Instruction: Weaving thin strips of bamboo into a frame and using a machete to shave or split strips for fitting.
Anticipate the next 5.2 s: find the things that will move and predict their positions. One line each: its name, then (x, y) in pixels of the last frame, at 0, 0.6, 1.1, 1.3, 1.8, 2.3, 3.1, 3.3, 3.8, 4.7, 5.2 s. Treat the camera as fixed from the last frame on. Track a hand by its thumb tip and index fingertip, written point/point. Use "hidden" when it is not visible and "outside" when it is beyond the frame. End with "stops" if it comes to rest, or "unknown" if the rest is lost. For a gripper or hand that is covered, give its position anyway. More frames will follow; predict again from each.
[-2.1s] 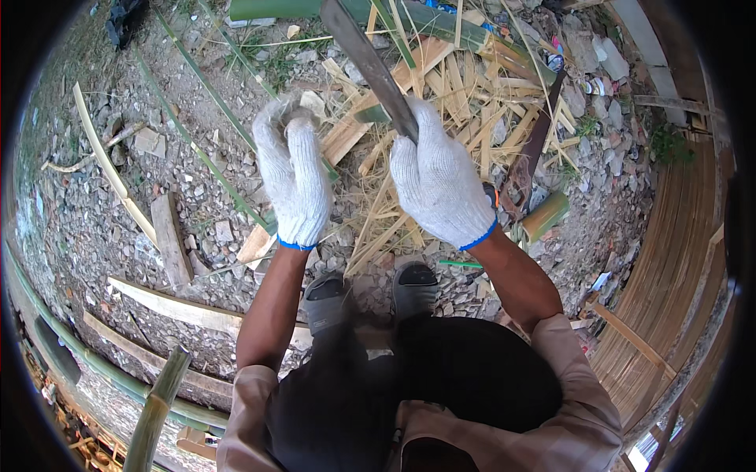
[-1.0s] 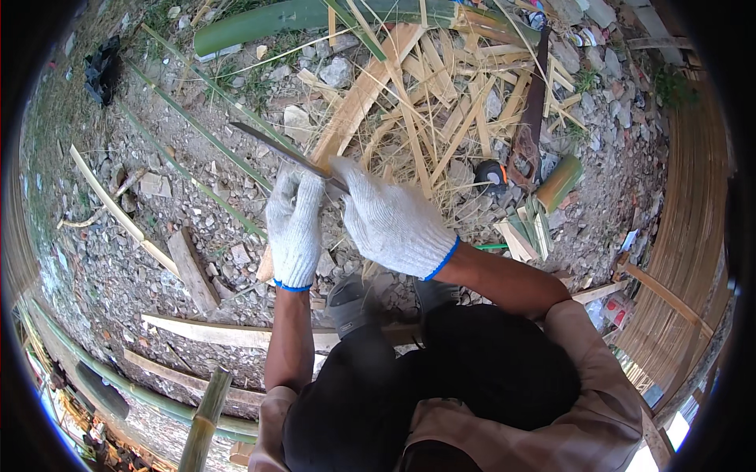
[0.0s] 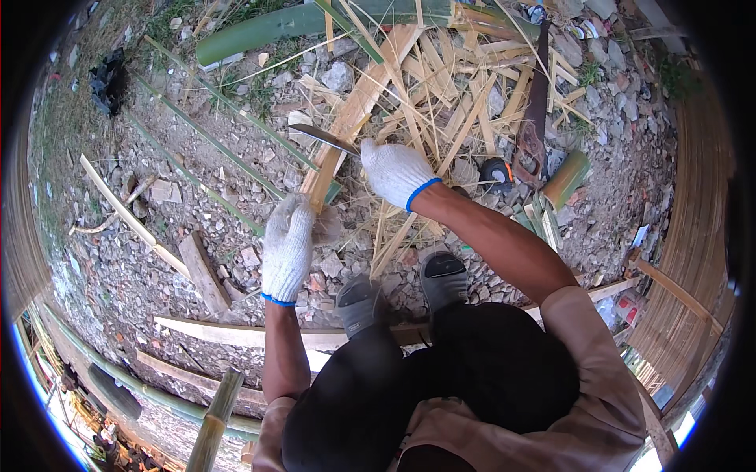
machete with curved black handle: (348, 147) (356, 160) (356, 178) (358, 160) (361, 121) (341, 159) (365, 124) (365, 126) (390, 135) (436, 206) (393, 169)
short green bamboo strip with pale underside: (319, 191) (340, 187) (345, 161) (348, 163) (339, 162) (330, 171) (319, 195) (335, 191) (352, 196) (347, 208) (347, 176)
left hand: (306, 204)/(316, 202) (332, 198)/(342, 190) (344, 173)/(360, 188) (346, 173)/(362, 186) (340, 170)/(351, 180) (338, 172)/(351, 187) (315, 228)/(328, 243) (327, 233)/(339, 246) (338, 241)/(346, 258) (342, 219)/(353, 190) (350, 188)/(366, 194)
right hand: (376, 162)/(381, 152) (374, 168)/(385, 160) (374, 183)/(384, 174) (374, 168)/(384, 163) (383, 132)/(393, 131) (366, 157)/(379, 155) (352, 134)/(358, 148) (351, 141)/(369, 143) (372, 148)/(388, 147) (406, 198)/(408, 198) (402, 176)/(396, 144)

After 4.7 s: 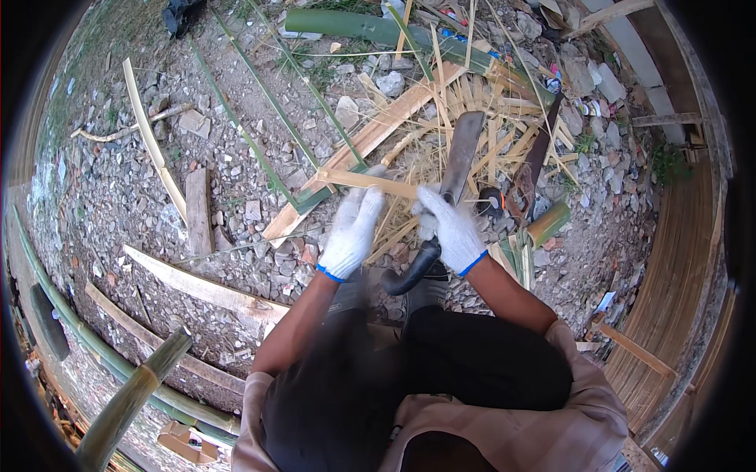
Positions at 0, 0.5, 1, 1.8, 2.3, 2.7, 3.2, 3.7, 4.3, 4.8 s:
machete with curved black handle: (451, 189) (420, 156) (387, 154) (399, 152) (446, 144) stops
short green bamboo strip with pale underside: (369, 183) (371, 163) (362, 159) (356, 158) (379, 170) (381, 179) (380, 199) (355, 203) (319, 175) (254, 166)
left hand: (367, 185)/(376, 172) (370, 173)/(381, 184) (364, 167)/(372, 179) (359, 169)/(361, 182) (369, 199)/(359, 188) (367, 202)/(359, 183) (371, 219)/(371, 198) (332, 205)/(361, 197) (314, 156)/(334, 163) (239, 143)/(262, 141)
right hand: (421, 188)/(419, 192) (419, 173)/(420, 148) (411, 180)/(411, 171) (422, 175)/(425, 163) (423, 147)/(422, 145) (421, 163)/(405, 166) (401, 185)/(393, 198) (406, 194)/(402, 202) (437, 202)/(425, 213) (544, 206)/(541, 197)

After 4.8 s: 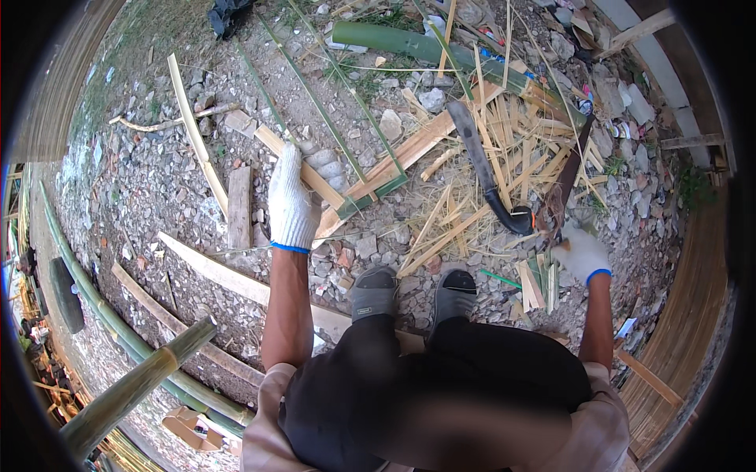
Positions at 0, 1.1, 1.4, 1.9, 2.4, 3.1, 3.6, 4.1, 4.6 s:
short green bamboo strip with pale underside: (301, 169) (366, 162) (355, 146) (367, 137) (360, 143) (385, 170) (430, 115) (429, 87) (391, 130)
left hand: (289, 146)/(310, 146) (370, 164)/(380, 169) (350, 117)/(380, 124) (354, 108)/(389, 108) (349, 120)/(372, 117) (384, 180)/(378, 164) (334, 154)/(332, 148) (329, 149)/(329, 144) (328, 141)/(335, 147)
right hand: (569, 224)/(566, 216) (556, 198)/(552, 198) (527, 190)/(537, 152) (394, 194)/(388, 192) (443, 147)/(445, 142) (399, 160)/(395, 159) (461, 105)/(457, 104) (462, 85)/(459, 79) (419, 113)/(416, 110)

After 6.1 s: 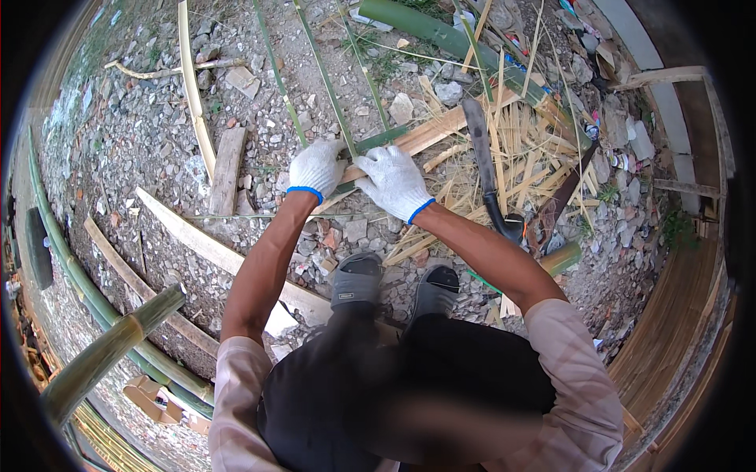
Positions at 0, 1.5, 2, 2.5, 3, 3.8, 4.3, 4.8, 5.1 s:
short green bamboo strip with pale underside: (372, 143) (350, 152) (348, 151) (347, 151) (349, 150) (333, 157) stops
left hand: (341, 161)/(340, 153) (316, 167)/(310, 149) (314, 166)/(310, 149) (316, 167)/(307, 154) (314, 167)/(307, 155) (307, 170)/(301, 162) (311, 168)/(304, 160) (309, 171)/(300, 163) (308, 171)/(300, 166)
right hand: (358, 182)/(357, 161) (390, 150)/(389, 137) (384, 147)/(382, 134) (378, 151)/(384, 127) (342, 186)/(341, 172) (329, 159)/(337, 145) (327, 142)/(339, 138) stops

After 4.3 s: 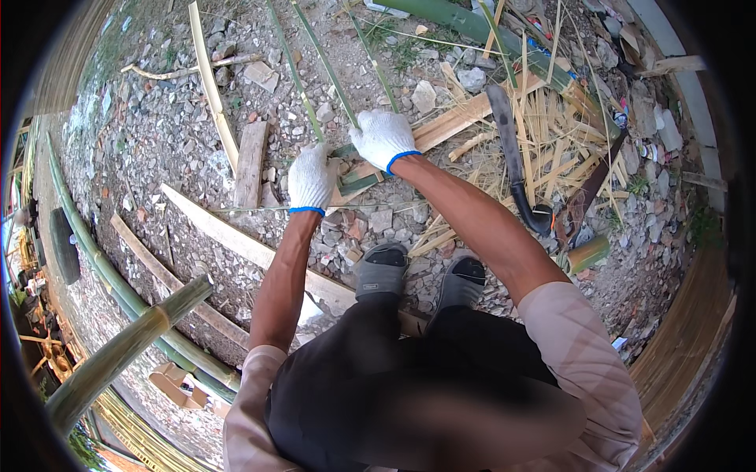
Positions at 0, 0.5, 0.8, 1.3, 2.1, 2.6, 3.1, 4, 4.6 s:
short green bamboo strip with pale underside: (352, 147) (356, 150) (356, 148) (362, 143) (365, 142) (362, 142) (359, 144) (367, 159) (370, 158)
left hand: (336, 158)/(329, 151) (334, 161)/(325, 154) (333, 161)/(325, 157) (321, 160)/(318, 156) (323, 155)/(324, 160) (319, 155)/(322, 158) (371, 182)/(341, 141) (379, 189)/(358, 150) (372, 184)/(337, 145)
right hand: (351, 131)/(363, 127) (351, 130)/(363, 126) (351, 129)/(363, 125) (401, 110)/(402, 105) (402, 132)/(406, 129) (399, 140)/(405, 136) (390, 174)/(380, 126) (395, 183)/(381, 154) (399, 170)/(393, 135)

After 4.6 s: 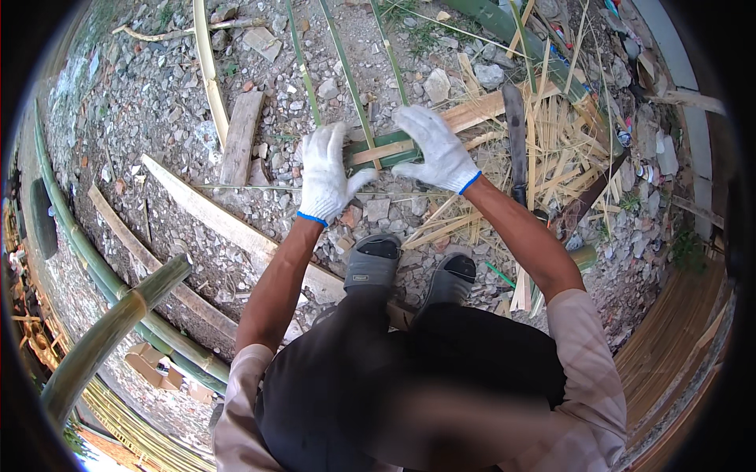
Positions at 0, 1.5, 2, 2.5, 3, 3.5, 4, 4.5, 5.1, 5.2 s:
left hand: (372, 169)/(339, 124) (270, 139)/(253, 119) (344, 178)/(328, 142) (343, 179)/(327, 142) (378, 171)/(359, 131) (377, 170)/(361, 131) (381, 169)/(361, 131) (235, 125)/(245, 128) (313, 167)/(304, 160) (320, 156)/(313, 150)
right hand: (402, 157)/(401, 120) (422, 118)/(415, 94) (410, 158)/(399, 122) (408, 159)/(397, 125) (406, 160)/(399, 124) (405, 160)/(399, 125) (408, 159)/(399, 122) (446, 109)/(440, 99) (454, 184)/(455, 160) (442, 159)/(442, 139)

